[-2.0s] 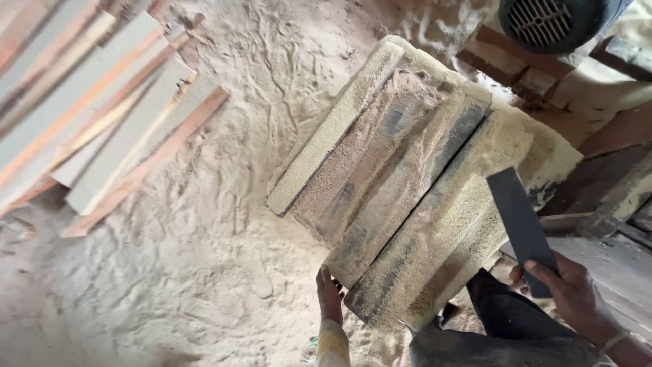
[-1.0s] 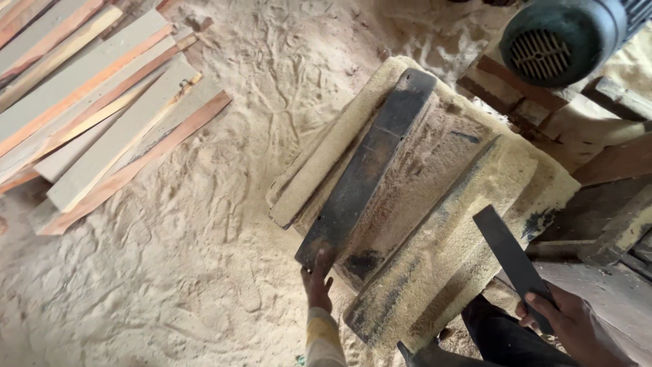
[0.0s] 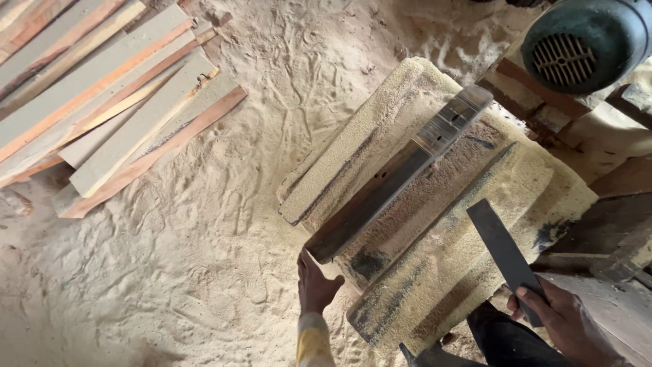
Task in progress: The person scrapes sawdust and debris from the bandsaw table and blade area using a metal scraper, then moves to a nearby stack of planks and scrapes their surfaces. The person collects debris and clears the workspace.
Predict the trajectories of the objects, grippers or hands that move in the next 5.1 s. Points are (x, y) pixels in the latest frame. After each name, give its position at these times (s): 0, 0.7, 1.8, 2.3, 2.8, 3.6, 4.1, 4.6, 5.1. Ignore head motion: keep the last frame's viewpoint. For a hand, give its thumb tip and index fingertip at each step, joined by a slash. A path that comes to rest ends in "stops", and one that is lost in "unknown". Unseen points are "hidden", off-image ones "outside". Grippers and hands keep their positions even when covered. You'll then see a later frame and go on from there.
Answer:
flat dark metal scraper: (507, 260) (459, 254) (574, 321) outside outside outside (585, 298) (526, 256) (517, 213)
dark wooden block with holes: (399, 173) (426, 167) (636, 290) outside outside outside hidden hidden hidden
wide dark reddish wooden block: (443, 245) (443, 245) (443, 245) (443, 245) (443, 245) (443, 245) (443, 245) (448, 244) (424, 215)
left hand: (340, 278)/(301, 246) (385, 257)/(363, 233) (428, 343)/(425, 294) outside outside outside (377, 316)/(353, 312) (345, 313)/(346, 302) (332, 319)/(349, 317)
right hand: (520, 287)/(516, 296) (466, 261)/(448, 268) (601, 338)/(564, 306) outside outside outside (606, 332)/(575, 315) (540, 275)/(523, 275) (534, 228)/(521, 233)

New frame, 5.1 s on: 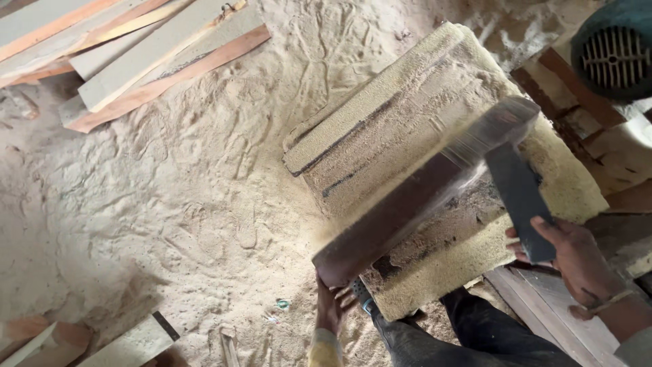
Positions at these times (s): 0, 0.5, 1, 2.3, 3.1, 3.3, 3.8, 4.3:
flat dark metal scraper: (521, 202) (514, 221) (522, 163) (525, 122) (504, 128) (530, 92) (497, 192) (471, 200)
wide dark reddish wooden block: (426, 192) (399, 167) (400, 172) (418, 183) (417, 183) (418, 184) (435, 189) (436, 190)
left hand: (314, 272)/(331, 275) (298, 240)/(308, 245) (300, 225)/(318, 236) (329, 254)/(328, 259) (336, 253)/(335, 253) (349, 258)/(307, 242) (354, 271)/(322, 243) (319, 252)/(322, 250)
right hand: (534, 219)/(519, 223) (531, 236)/(522, 244) (519, 216)/(510, 210) (520, 144)/(523, 162) (503, 155)/(514, 171) (536, 152)/(539, 154) (493, 235)/(493, 226) (484, 235)/(487, 235)

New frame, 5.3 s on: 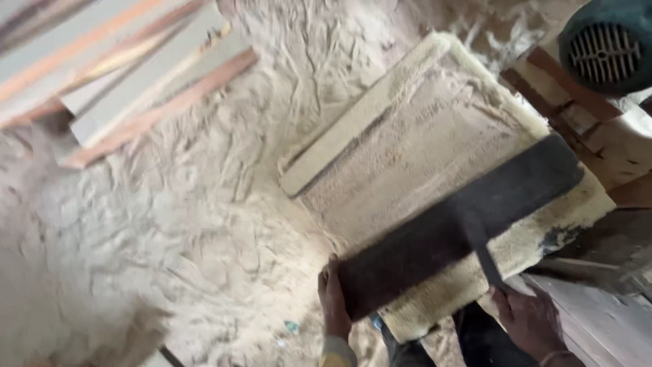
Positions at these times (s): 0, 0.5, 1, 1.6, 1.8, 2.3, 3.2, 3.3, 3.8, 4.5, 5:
flat dark metal scraper: (483, 253) (522, 237) hidden hidden hidden hidden outside outside (560, 342) (448, 244) (484, 259)
wide dark reddish wooden block: (458, 224) (454, 244) (484, 253) outside outside outside outside outside hidden hidden hidden
left hand: (332, 259)/(337, 260) (332, 279)/(337, 284) (335, 268)/(347, 274) (473, 258)/(458, 263) (571, 297)/(522, 284) outside outside outside (539, 284)/(556, 292) (359, 216)/(341, 204) (301, 199)/(285, 157)
right hand: (499, 292)/(497, 298) (483, 251)/(469, 247) (500, 264)/(478, 252) outside outside outside outside outside outside (459, 266)/(462, 271) (479, 261)/(484, 267)

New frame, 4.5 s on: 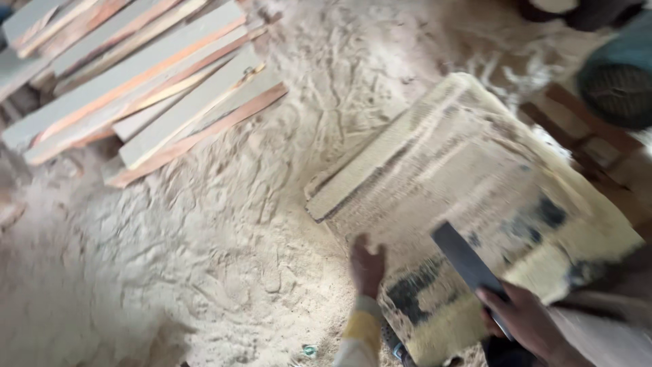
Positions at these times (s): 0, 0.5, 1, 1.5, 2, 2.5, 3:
flat dark metal scraper: (471, 273) (507, 290) (485, 254) (550, 110) (518, 177) (458, 197) (514, 222)
narrow dark wooden plank: (385, 151) (397, 145) (389, 180) (383, 196) (419, 197) (423, 215) (427, 222)
left hand: (383, 242)/(365, 229) (327, 223)/(314, 184) (388, 240)/(394, 239) (389, 269)/(378, 246) (400, 294)/(391, 257) (402, 294)/(397, 258) (401, 312)/(398, 279)
right hand: (482, 296)/(485, 301) (503, 292)/(508, 299) (496, 272)/(494, 277) (521, 169)/(506, 166) (480, 204)/(484, 203) (496, 224)/(491, 227) (511, 258)/(505, 252)

